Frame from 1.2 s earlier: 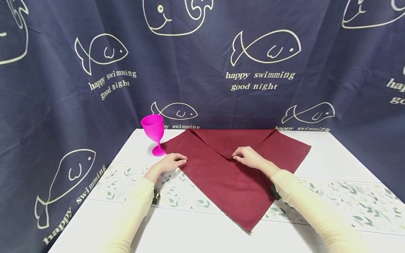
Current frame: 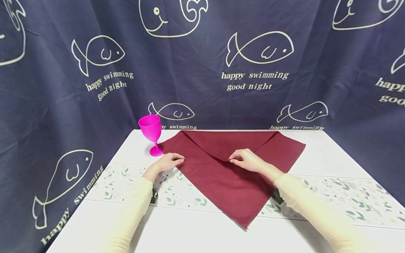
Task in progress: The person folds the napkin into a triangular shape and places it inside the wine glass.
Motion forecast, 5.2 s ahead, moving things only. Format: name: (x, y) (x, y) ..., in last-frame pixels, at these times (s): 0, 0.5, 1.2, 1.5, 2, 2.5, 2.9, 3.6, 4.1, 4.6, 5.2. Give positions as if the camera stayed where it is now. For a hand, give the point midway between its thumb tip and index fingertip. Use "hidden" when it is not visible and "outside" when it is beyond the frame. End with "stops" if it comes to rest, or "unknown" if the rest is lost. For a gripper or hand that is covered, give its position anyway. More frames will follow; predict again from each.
right hand: (234, 161) (235, 166) (237, 170) (237, 172) (238, 175) (239, 179) (240, 183) (240, 191) stops

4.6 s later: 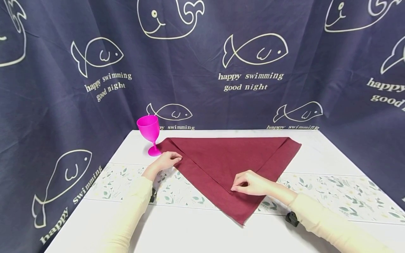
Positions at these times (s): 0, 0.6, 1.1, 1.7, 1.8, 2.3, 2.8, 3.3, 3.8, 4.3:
left hand: (184, 159) (185, 159) (187, 158) (190, 161) (191, 161) (191, 165) stops
right hand: (237, 191) (237, 191) (246, 176) (262, 168) (263, 167) (266, 170) (264, 170) (262, 168) stops

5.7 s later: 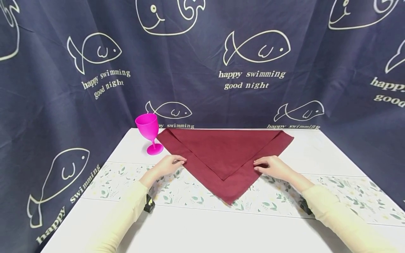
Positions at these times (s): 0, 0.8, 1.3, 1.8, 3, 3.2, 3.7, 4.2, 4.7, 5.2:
right hand: (259, 168) (259, 168) (257, 167) (258, 167) (249, 166) (242, 167) (229, 173) stops

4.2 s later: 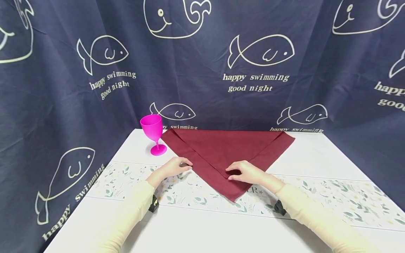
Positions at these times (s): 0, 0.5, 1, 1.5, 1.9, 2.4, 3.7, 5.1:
right hand: (231, 176) (231, 176) (232, 176) (232, 174) (232, 174) (233, 174) (233, 177) (236, 189)

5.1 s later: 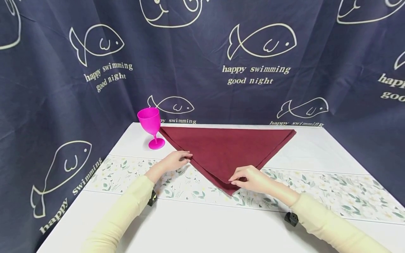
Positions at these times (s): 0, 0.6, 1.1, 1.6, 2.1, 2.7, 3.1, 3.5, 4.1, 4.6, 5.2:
left hand: (194, 158) (194, 158) (195, 159) (195, 160) (194, 160) (196, 159) (198, 161) (199, 163) (211, 165) (218, 170) (223, 178)
right hand: (234, 184) (234, 187) (235, 189) (236, 191) (236, 193) (236, 193) (236, 192) (237, 191) stops

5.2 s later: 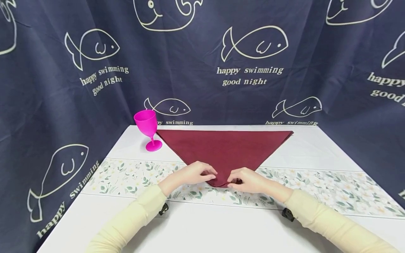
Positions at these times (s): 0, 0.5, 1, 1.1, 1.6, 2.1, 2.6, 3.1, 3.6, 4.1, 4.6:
left hand: (219, 178) (221, 184) (220, 186) (220, 186) (217, 186) (220, 185) stops

